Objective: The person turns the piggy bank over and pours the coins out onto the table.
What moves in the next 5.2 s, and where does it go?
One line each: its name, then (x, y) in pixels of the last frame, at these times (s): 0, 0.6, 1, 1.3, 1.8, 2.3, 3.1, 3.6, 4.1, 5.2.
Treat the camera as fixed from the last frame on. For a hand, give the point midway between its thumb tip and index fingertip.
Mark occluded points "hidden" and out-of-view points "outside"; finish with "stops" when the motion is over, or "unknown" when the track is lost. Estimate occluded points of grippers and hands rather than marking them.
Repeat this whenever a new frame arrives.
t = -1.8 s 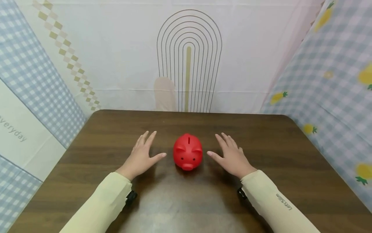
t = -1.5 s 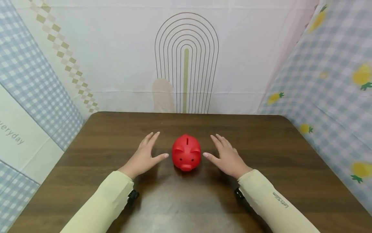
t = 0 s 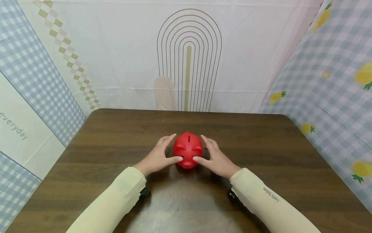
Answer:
red piggy bank: (188, 150) (188, 150) (188, 150) (188, 150) (188, 149) (189, 147) (189, 144) (189, 145) (189, 145) (194, 144)
left hand: (181, 146) (184, 147) (185, 147) (185, 147) (186, 146) (186, 143) (186, 140) (184, 138) (184, 137) (186, 141)
right hand: (198, 147) (195, 146) (195, 147) (194, 147) (195, 147) (195, 144) (195, 141) (195, 139) (195, 137) (200, 136)

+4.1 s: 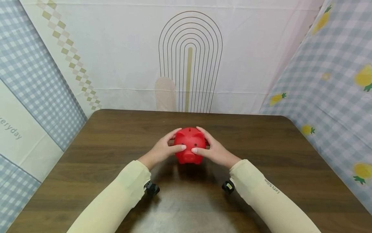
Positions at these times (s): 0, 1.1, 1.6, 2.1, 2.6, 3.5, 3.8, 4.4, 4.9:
red piggy bank: (190, 145) (194, 144) (197, 143) (197, 144) (196, 145) (197, 151) (196, 150) (194, 147) (190, 143)
black round stopper plug: hidden hidden hidden hidden hidden (200, 167) (198, 166) (198, 159) (196, 153)
left hand: (185, 137) (187, 141) (188, 146) (190, 147) (191, 147) (194, 152) (193, 150) (190, 146) (187, 141)
right hand: (195, 138) (200, 137) (204, 136) (204, 137) (203, 139) (203, 143) (203, 142) (203, 138) (206, 133)

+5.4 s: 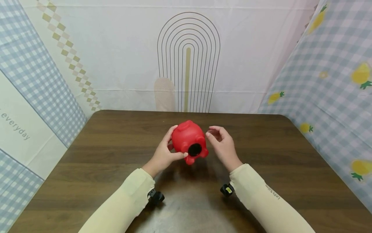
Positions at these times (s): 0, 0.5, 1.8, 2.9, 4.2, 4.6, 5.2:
black round stopper plug: (195, 150) (194, 147) (196, 142) (196, 145) (196, 146) (197, 146) (201, 145)
right hand: (209, 131) (208, 135) (199, 141) (198, 144) (197, 147) (198, 146) (201, 146)

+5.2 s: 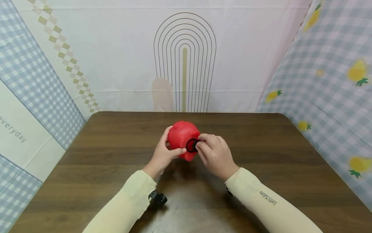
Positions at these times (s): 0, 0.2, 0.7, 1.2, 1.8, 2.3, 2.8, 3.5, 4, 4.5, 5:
black round stopper plug: (198, 145) (201, 146) (207, 143) (214, 142) (218, 142) (222, 143) (228, 145) (229, 147) (229, 147) stops
right hand: (198, 145) (201, 145) (209, 143) (216, 141) (220, 142) (225, 143) (230, 144) (232, 146) (232, 146) (231, 142) (223, 140)

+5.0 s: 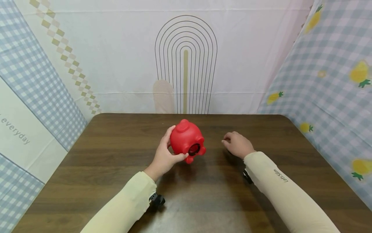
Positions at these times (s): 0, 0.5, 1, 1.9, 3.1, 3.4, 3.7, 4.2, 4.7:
red piggy bank: (187, 140) (187, 141) (188, 144) (194, 151) (198, 151) (199, 148) (200, 148) (198, 150) (196, 153)
left hand: (184, 139) (185, 141) (186, 145) (192, 153) (193, 154) (191, 149) (186, 140) (189, 141) (192, 147)
right hand: (224, 141) (214, 140) (207, 137) (200, 140) (204, 143) (206, 139) (207, 139) (207, 139) (205, 142)

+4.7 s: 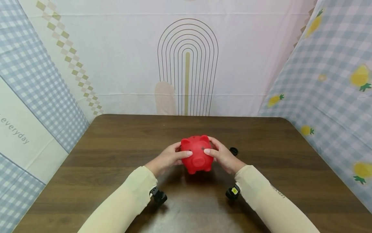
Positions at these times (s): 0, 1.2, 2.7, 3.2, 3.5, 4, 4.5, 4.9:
red piggy bank: (196, 154) (194, 149) (194, 147) (193, 149) (191, 151) (193, 149) (193, 148) (192, 152)
right hand: (205, 144) (201, 149) (198, 147) stops

